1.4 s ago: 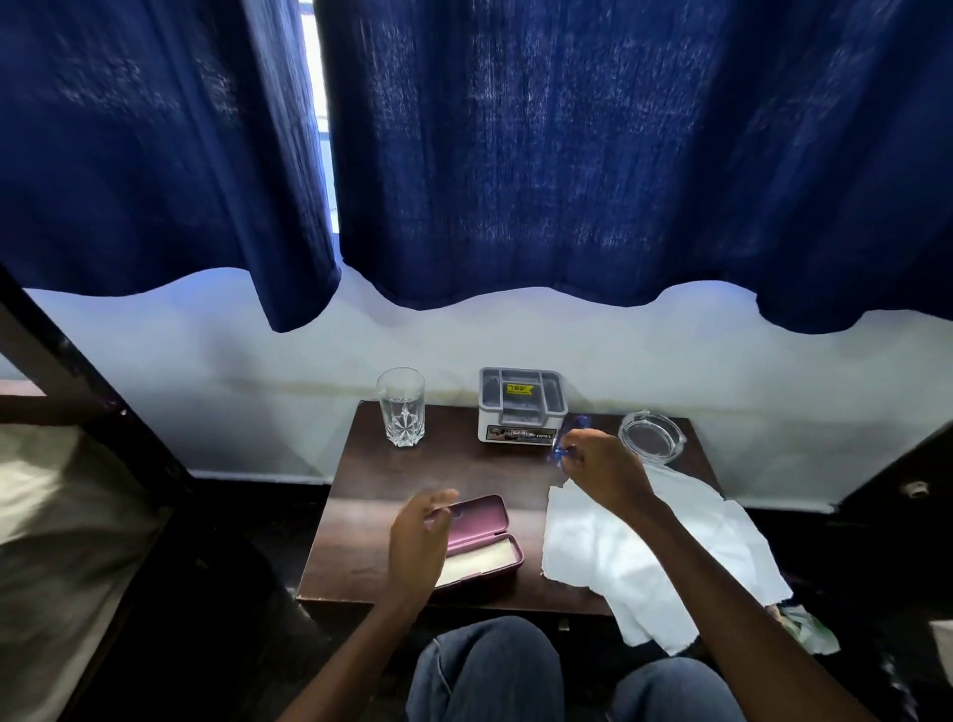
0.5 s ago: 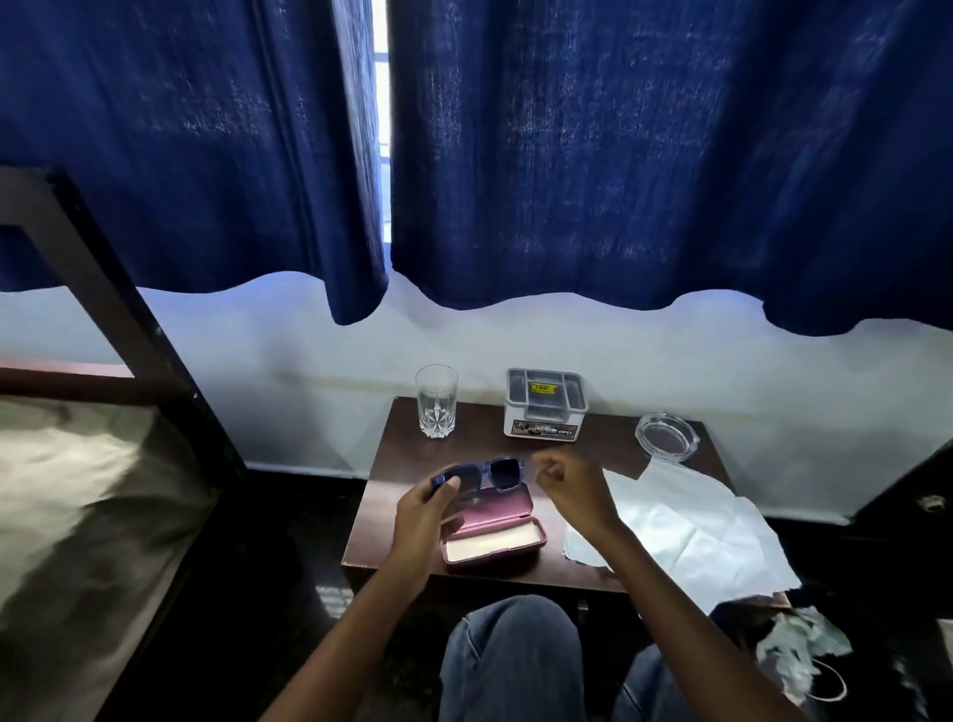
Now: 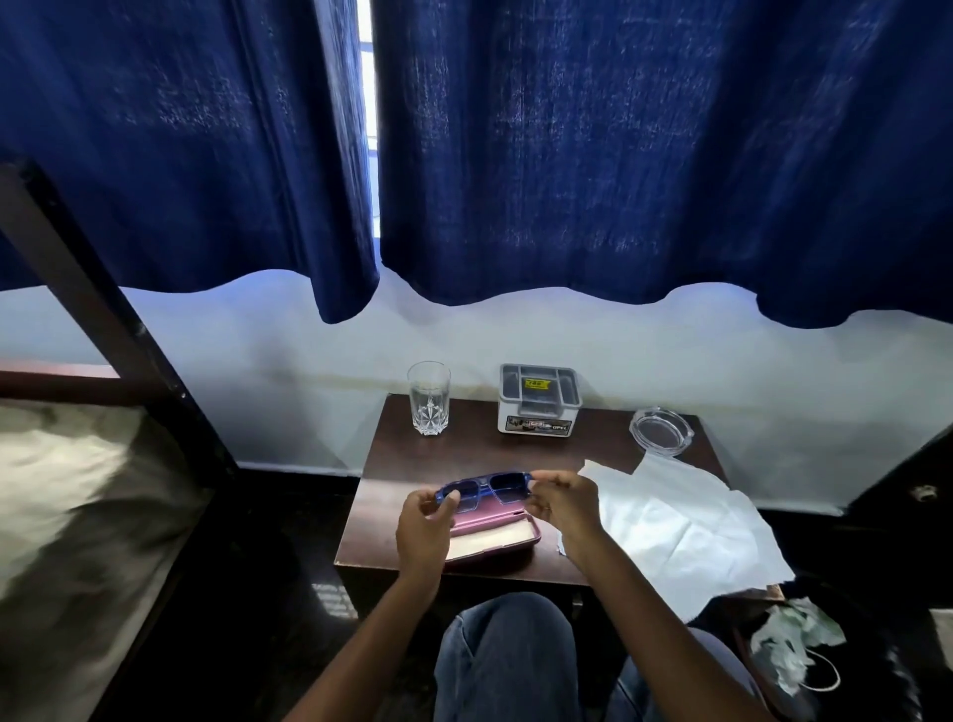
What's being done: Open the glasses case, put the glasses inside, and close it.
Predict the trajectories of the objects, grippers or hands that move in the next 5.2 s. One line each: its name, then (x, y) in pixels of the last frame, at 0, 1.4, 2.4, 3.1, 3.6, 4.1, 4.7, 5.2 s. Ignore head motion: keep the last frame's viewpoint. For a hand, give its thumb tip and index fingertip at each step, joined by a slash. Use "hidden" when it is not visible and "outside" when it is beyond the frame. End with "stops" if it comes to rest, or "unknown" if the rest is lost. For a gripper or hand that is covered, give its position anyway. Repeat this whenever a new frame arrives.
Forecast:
blue-framed glasses: (485, 488) (489, 548) (509, 503) hidden hidden hidden hidden hidden
maroon glasses case: (490, 529) (485, 526) (508, 489) (520, 500) (527, 501) (527, 500) (524, 505) (535, 477)
left hand: (453, 490)/(447, 497) (439, 561)/(427, 528) (446, 504)/(449, 488) (460, 475)/(473, 486) (479, 494)/(476, 481) (481, 491)/(478, 480) (478, 502)/(480, 498) (481, 474)/(489, 464)
right hand: (531, 491)/(528, 482) (521, 554)/(515, 526) (563, 519)/(557, 482) (579, 498)/(574, 479) (589, 490)/(585, 480) (575, 516)/(572, 491) (570, 521)/(572, 492) (580, 488)/(583, 474)

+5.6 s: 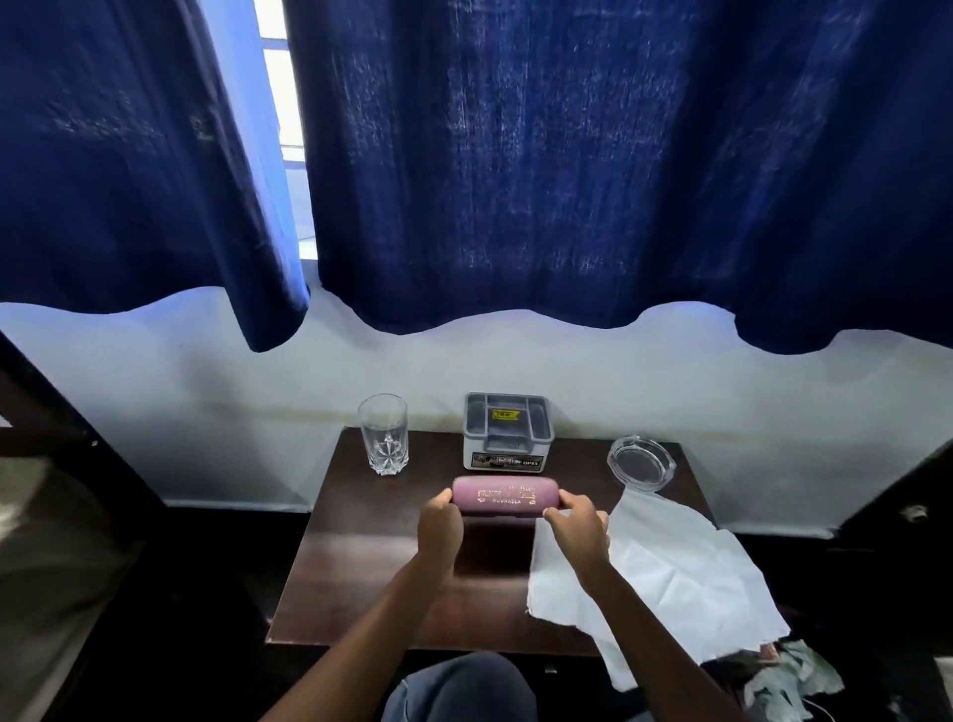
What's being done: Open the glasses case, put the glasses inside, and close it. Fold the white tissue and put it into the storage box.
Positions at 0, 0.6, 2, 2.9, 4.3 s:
white tissue: (688, 581) (688, 581) (665, 585) (610, 567) (519, 628)
left hand: (453, 507)/(469, 520) (456, 528)/(451, 490) (534, 618)/(543, 579) (533, 602)/(521, 545) (475, 592)/(486, 593)
right hand: (547, 512)/(546, 513) (546, 507)/(550, 509) (609, 643)/(613, 626) (676, 545)/(665, 526) (616, 637)/(627, 615)

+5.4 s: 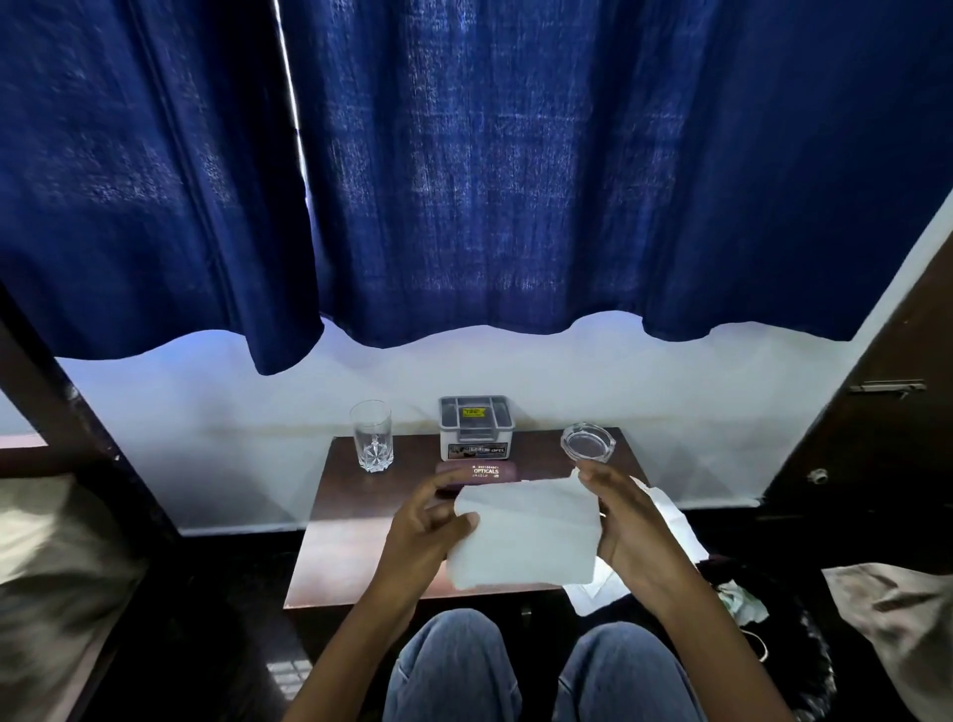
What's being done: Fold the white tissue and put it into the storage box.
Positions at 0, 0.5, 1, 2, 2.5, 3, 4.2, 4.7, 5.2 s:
white tissue: (526, 531) (517, 538) (524, 526) (523, 393) (526, 394) (513, 403) stops
left hand: (475, 518)/(474, 474) (477, 521)/(477, 494) (472, 493)/(479, 499) (489, 402)/(486, 407) (474, 444)/(484, 439) (486, 440)/(493, 441) (492, 555)/(504, 545) (493, 561)/(504, 550) (499, 562)/(511, 557)
right hand: (571, 473)/(565, 464) (568, 530)/(563, 509) (568, 507)/(569, 505) (559, 393)/(553, 389) (555, 377)/(550, 375) (534, 400)/(530, 392) (575, 574)/(577, 575) (580, 557)/(577, 566) (587, 563)/(585, 570)

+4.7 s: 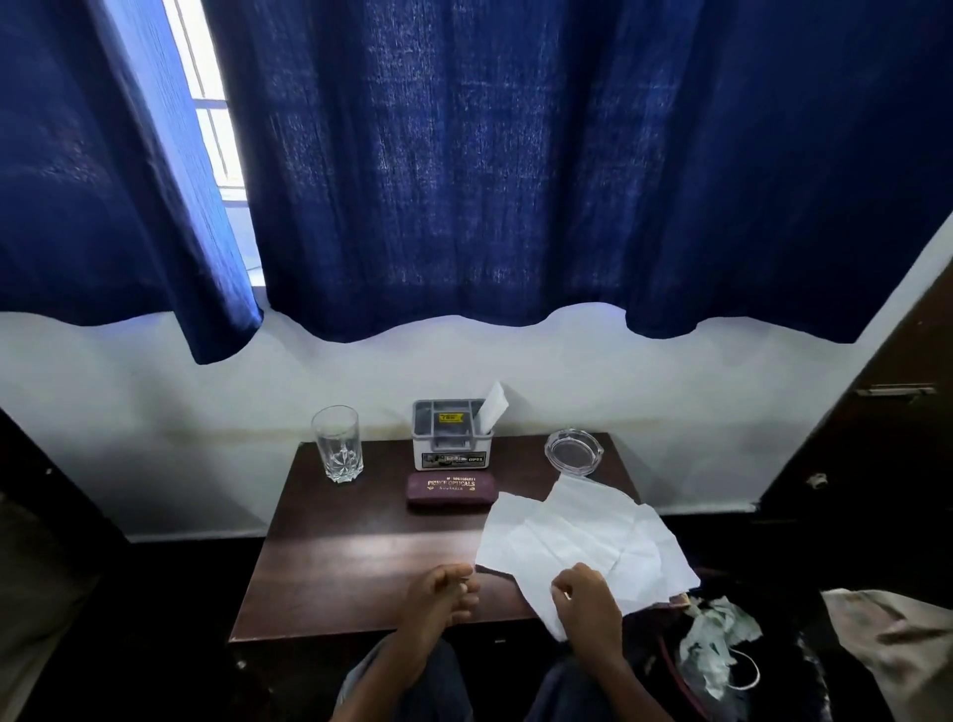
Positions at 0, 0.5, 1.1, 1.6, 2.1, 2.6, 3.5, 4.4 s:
white tissue: (584, 537) (582, 538) (568, 528) (480, 531) (443, 548) (457, 605) (489, 556) (493, 556)
left hand: (461, 591)/(474, 579) (468, 593)/(481, 588) (479, 583)/(488, 576) (513, 637)/(509, 571) (440, 554)/(454, 538) (421, 590)/(460, 559) (431, 532)/(428, 521) (436, 528)/(443, 523)
right hand: (559, 584)/(555, 594) (567, 589)/(564, 598) (553, 571)/(555, 575) (499, 552)/(496, 556) (538, 507)/(530, 515) (500, 552)/(488, 541) (537, 538)/(534, 527) (555, 536)/(568, 538)

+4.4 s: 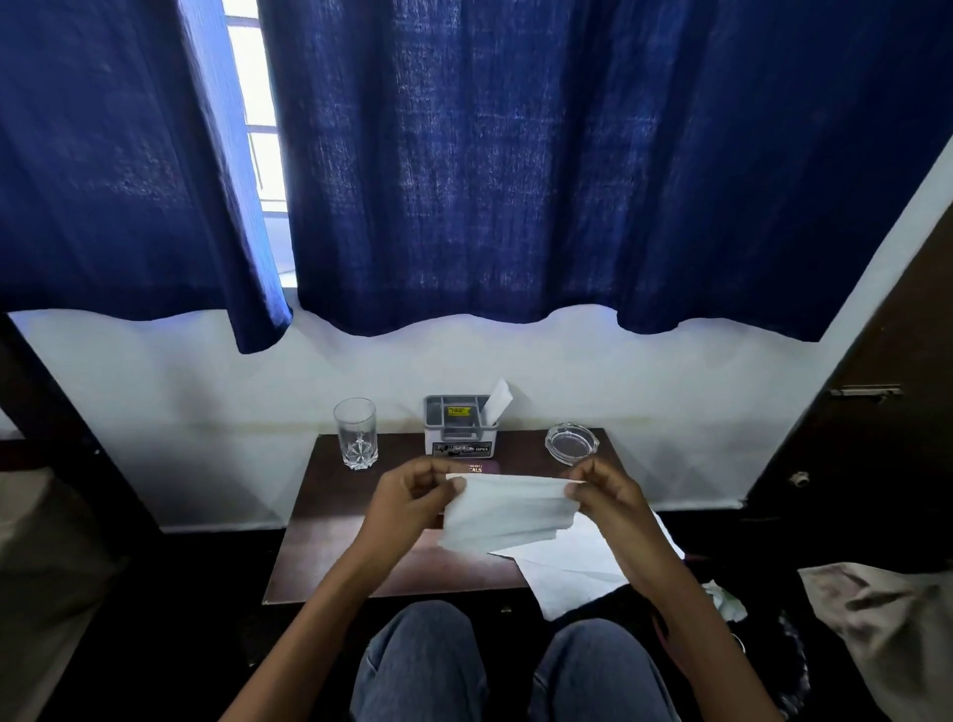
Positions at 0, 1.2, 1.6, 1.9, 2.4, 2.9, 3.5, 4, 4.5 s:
white tissue: (506, 511) (513, 537) (513, 535) (512, 531) (502, 517) (482, 474) (454, 392) (446, 399) (439, 403)
left hand: (459, 482)/(466, 476) (472, 530)/(473, 487) (477, 525)/(481, 515) (464, 506)/(470, 519) (471, 525)/(459, 472) (432, 498)/(437, 475) (401, 432)/(405, 422) (404, 451)/(413, 442) (415, 461)/(426, 449)
right hand: (559, 489)/(570, 489) (554, 520)/(551, 504) (559, 518)/(551, 498) (560, 512)/(562, 513) (542, 518)/(547, 486) (522, 485)/(537, 474) (486, 398)/(475, 383) (465, 383)/(456, 378) (458, 394)/(452, 382)

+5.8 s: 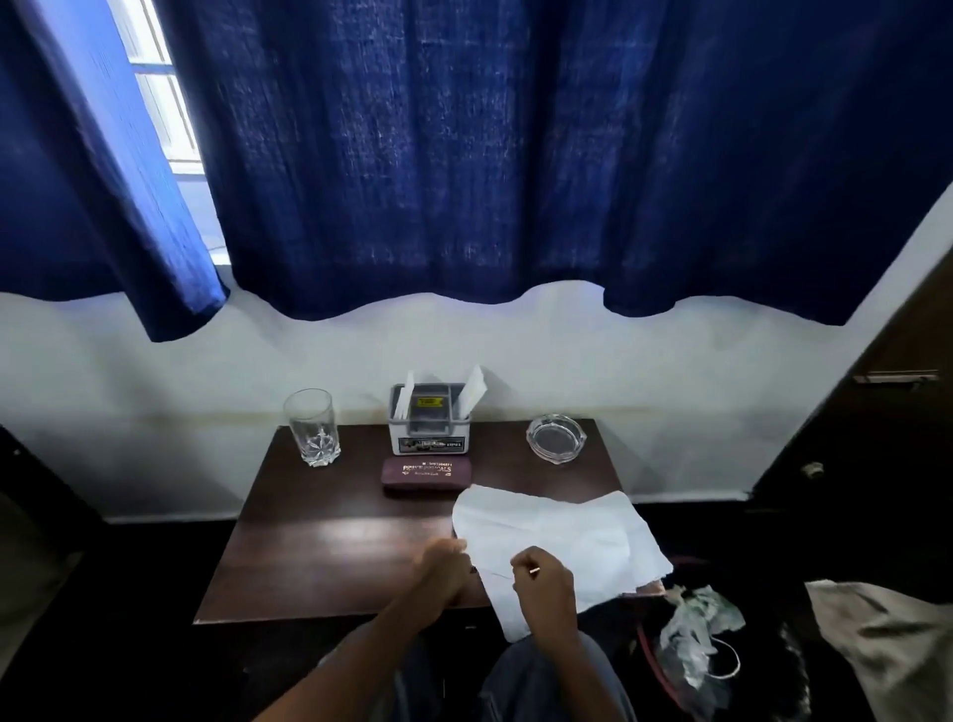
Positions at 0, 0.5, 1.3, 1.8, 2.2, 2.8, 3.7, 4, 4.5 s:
white tissue: (529, 533) (500, 519) (465, 550) (482, 545) (485, 549) (463, 534) (489, 537) (482, 553) (491, 586)
left hand: (467, 549)/(477, 563) (431, 513)/(452, 489) (332, 506)/(354, 494) (357, 536)/(360, 492) (368, 529)/(368, 521) (339, 525)/(339, 529) (335, 513)/(423, 533) (388, 603)/(410, 558) (379, 582)/(410, 555)
right hand: (522, 574)/(506, 569) (510, 595)/(528, 552) (468, 524)/(446, 516) (478, 510)/(465, 502) (472, 514)/(469, 503) (470, 539)/(461, 519) (500, 497)/(492, 485) (489, 524)/(481, 506) (464, 569)/(468, 557)

